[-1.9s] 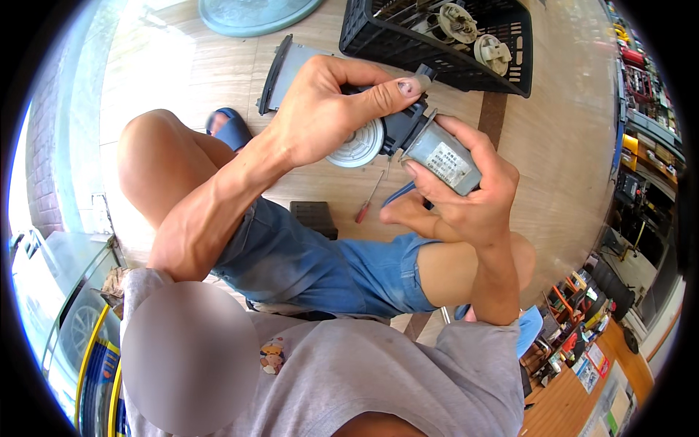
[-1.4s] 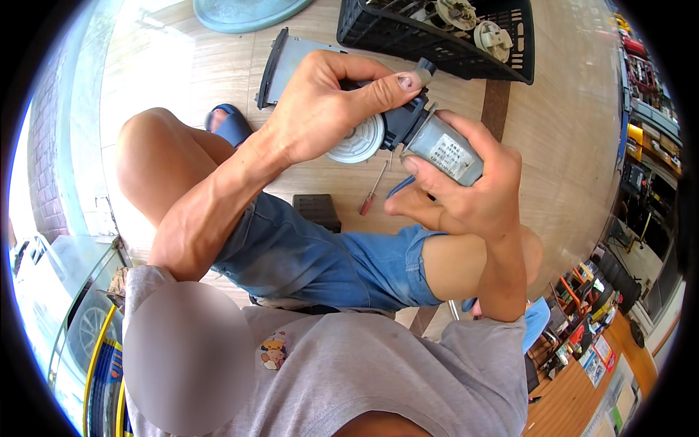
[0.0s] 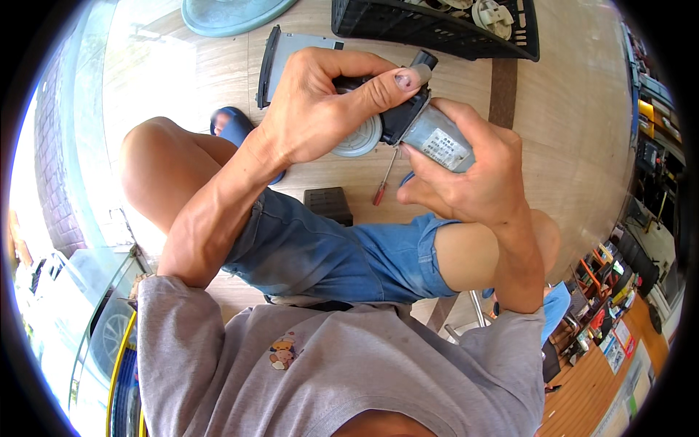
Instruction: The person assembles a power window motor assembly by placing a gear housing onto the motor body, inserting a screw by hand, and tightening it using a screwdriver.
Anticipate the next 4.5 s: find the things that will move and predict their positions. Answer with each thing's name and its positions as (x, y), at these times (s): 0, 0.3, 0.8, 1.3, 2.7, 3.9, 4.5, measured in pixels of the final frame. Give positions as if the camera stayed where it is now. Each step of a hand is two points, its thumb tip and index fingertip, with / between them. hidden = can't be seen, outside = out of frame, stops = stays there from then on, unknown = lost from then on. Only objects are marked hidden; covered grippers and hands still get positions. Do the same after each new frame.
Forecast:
silver and black power window motor: (402, 125) (402, 123) (404, 116) (405, 109) (383, 117) (348, 155) (425, 77)
left hand: (415, 84)/(407, 84) (408, 83)/(403, 84) (407, 60)/(402, 70) (406, 56)/(392, 73) (340, 21)/(399, 95) (201, 51)/(372, 60) (410, 22)/(414, 77)
right hand: (399, 176)/(425, 114) (398, 174)/(423, 113) (407, 150)/(426, 97) (411, 150)/(432, 93) (379, 163)/(402, 116) (361, 190)/(348, 208) (460, 87)/(470, 57)

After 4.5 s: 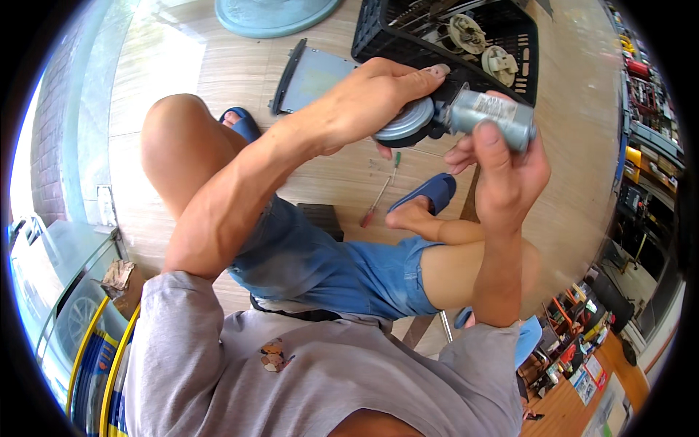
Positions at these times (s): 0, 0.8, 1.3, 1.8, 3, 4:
silver and black power window motor: (446, 114) (459, 120) (462, 127) (460, 127) (463, 125) (460, 154)
left hand: (444, 66)/(433, 112) (442, 41)/(441, 133) (428, 36)/(442, 146) (422, 33)/(440, 143) (430, 38)/(441, 146) (442, 194)/(456, 155)
right hand: (477, 126)/(483, 102) (526, 100)/(495, 123) (531, 102)/(497, 126) (533, 104)/(499, 129) (537, 101)/(497, 124) (464, 165)/(490, 134)

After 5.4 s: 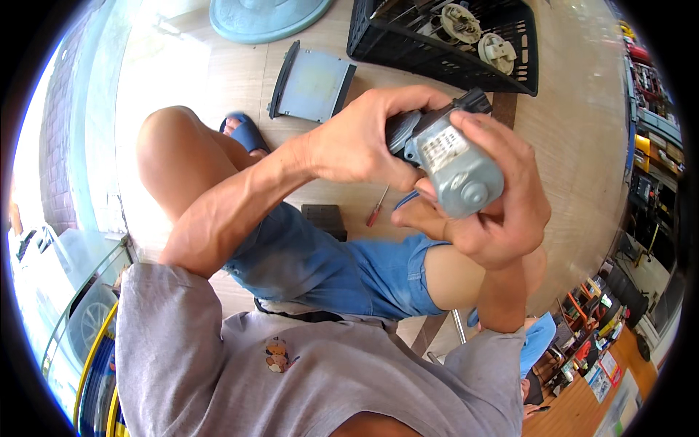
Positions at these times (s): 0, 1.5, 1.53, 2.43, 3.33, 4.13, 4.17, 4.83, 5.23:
silver and black power window motor: (439, 147) (393, 124) (393, 124) (414, 132) (415, 139) (414, 141) (414, 141) (416, 141) (414, 80)
left hand: (424, 194)/(457, 125) (436, 162)/(422, 112) (436, 161)/(422, 112) (435, 172)/(417, 106) (432, 176)/(417, 110) (434, 173)/(419, 116) (435, 173)/(419, 116) (433, 181)/(416, 112) (429, 124)/(410, 84)
right hand: (436, 180)/(460, 127) (389, 198)/(382, 197) (389, 198)/(382, 196) (397, 175)/(480, 94) (422, 149)/(435, 110) (422, 151)/(433, 109) (422, 151)/(434, 109) (386, 185)/(437, 114) (409, 125)/(465, 58)

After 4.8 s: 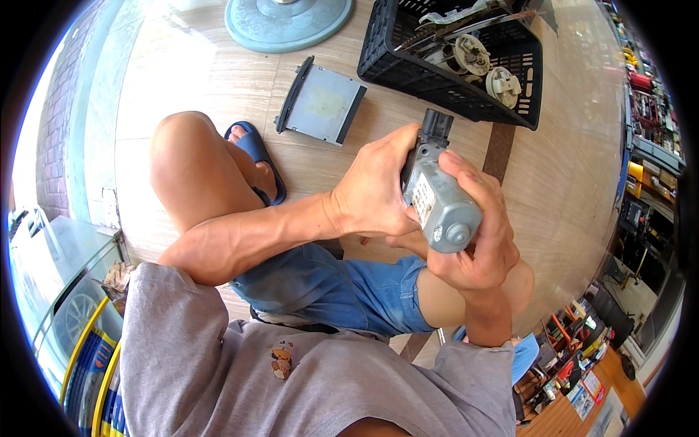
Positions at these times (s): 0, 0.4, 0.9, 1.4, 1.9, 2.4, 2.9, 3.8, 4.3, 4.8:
silver and black power window motor: (430, 181) (433, 122) (306, 121) (352, 92) (396, 163) (414, 165) (423, 180) stops
small metal screw: hidden hidden hidden hidden hidden (468, 110) (442, 175) (437, 174) (441, 169) (441, 168)
left hand: (439, 217)/(430, 151) (443, 167)/(427, 123) (358, 73)/(337, 82) (372, 130)/(353, 110) (396, 185)/(389, 134) (414, 193)/(405, 135) (413, 195)/(409, 152) (410, 187)/(418, 147) stops
right hand: (399, 220)/(458, 167) (426, 167)/(485, 111) (398, 175)/(402, 167) (390, 181)/(393, 177) (385, 176)/(385, 175) (468, 110)/(469, 109) (453, 183)/(447, 171) (445, 185)/(440, 173) (445, 180)/(447, 165) (446, 178)/(452, 165)

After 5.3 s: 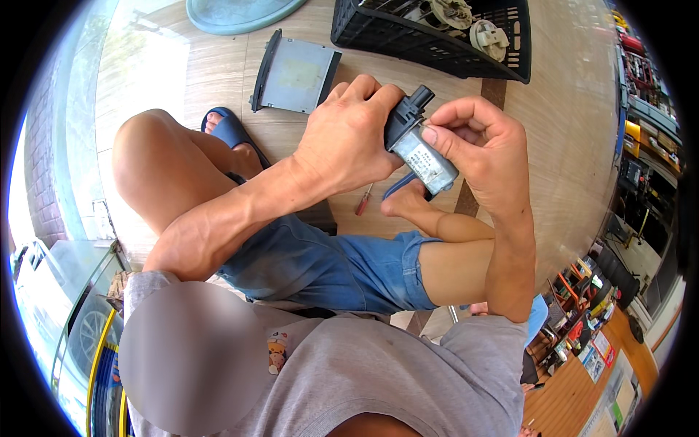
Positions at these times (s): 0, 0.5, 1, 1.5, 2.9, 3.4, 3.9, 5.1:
silver and black power window motor: (410, 141) (409, 130) (407, 128) (406, 127) (408, 132) (409, 127) (404, 127) (405, 119)
small metal screw: (425, 122) (424, 116) (421, 108) (422, 105) (421, 113) (425, 106) (418, 107) (417, 104)
left hand: (394, 146)/(396, 103) (391, 132)/(396, 90) (389, 129)/(392, 85) (388, 130)/(391, 85) (390, 131)/(393, 88) (387, 128)/(392, 85) (380, 125)/(387, 87) (378, 120)/(389, 77)
right hand: (432, 130)/(433, 121) (429, 123)/(435, 102) (426, 117)/(432, 99) (426, 115)/(431, 90) (420, 125)/(429, 99) (424, 113)/(434, 96) (422, 116)/(427, 96) (418, 111)/(427, 89)

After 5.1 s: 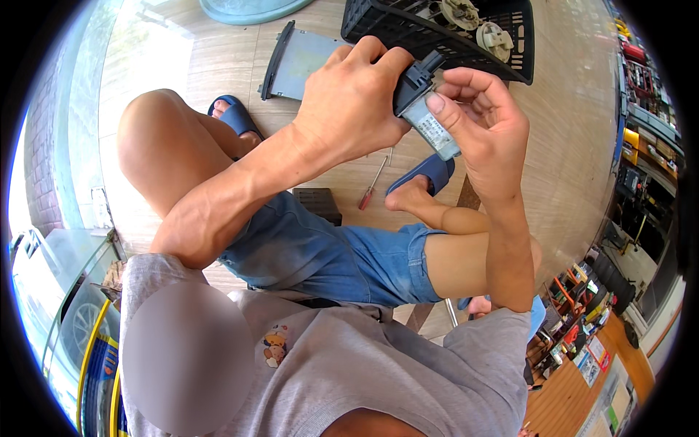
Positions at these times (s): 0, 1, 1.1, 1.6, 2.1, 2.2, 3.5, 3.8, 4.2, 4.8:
silver and black power window motor: (419, 106) (416, 101) (419, 101) (431, 106) (427, 103) (413, 101) (394, 91) (408, 98) (434, 115) (441, 130)
small metal screw: (434, 90) (432, 78) (435, 80) (450, 83) (446, 82) (432, 78) hidden hidden hidden hidden
small metal screw: hidden hidden hidden hidden hidden hidden hidden hidden (495, 103) (468, 112)
left hand: (393, 106)/(406, 65) (389, 101)/(396, 62) (391, 98)/(398, 62) (393, 96)/(414, 62) (392, 94)/(407, 62) (382, 93)/(397, 62) (386, 109)/(376, 61) (402, 121)/(396, 74) (436, 148)/(436, 88) (433, 151)/(433, 98)
right hand: (435, 96)/(442, 77) (433, 85)/(442, 65) (434, 89)/(443, 67) (452, 92)/(469, 72) (447, 91)/(459, 69) (439, 84)/(444, 70) (361, 153)/(369, 150) (360, 156)/(365, 146) (493, 108)/(489, 93) (474, 126)/(478, 114)

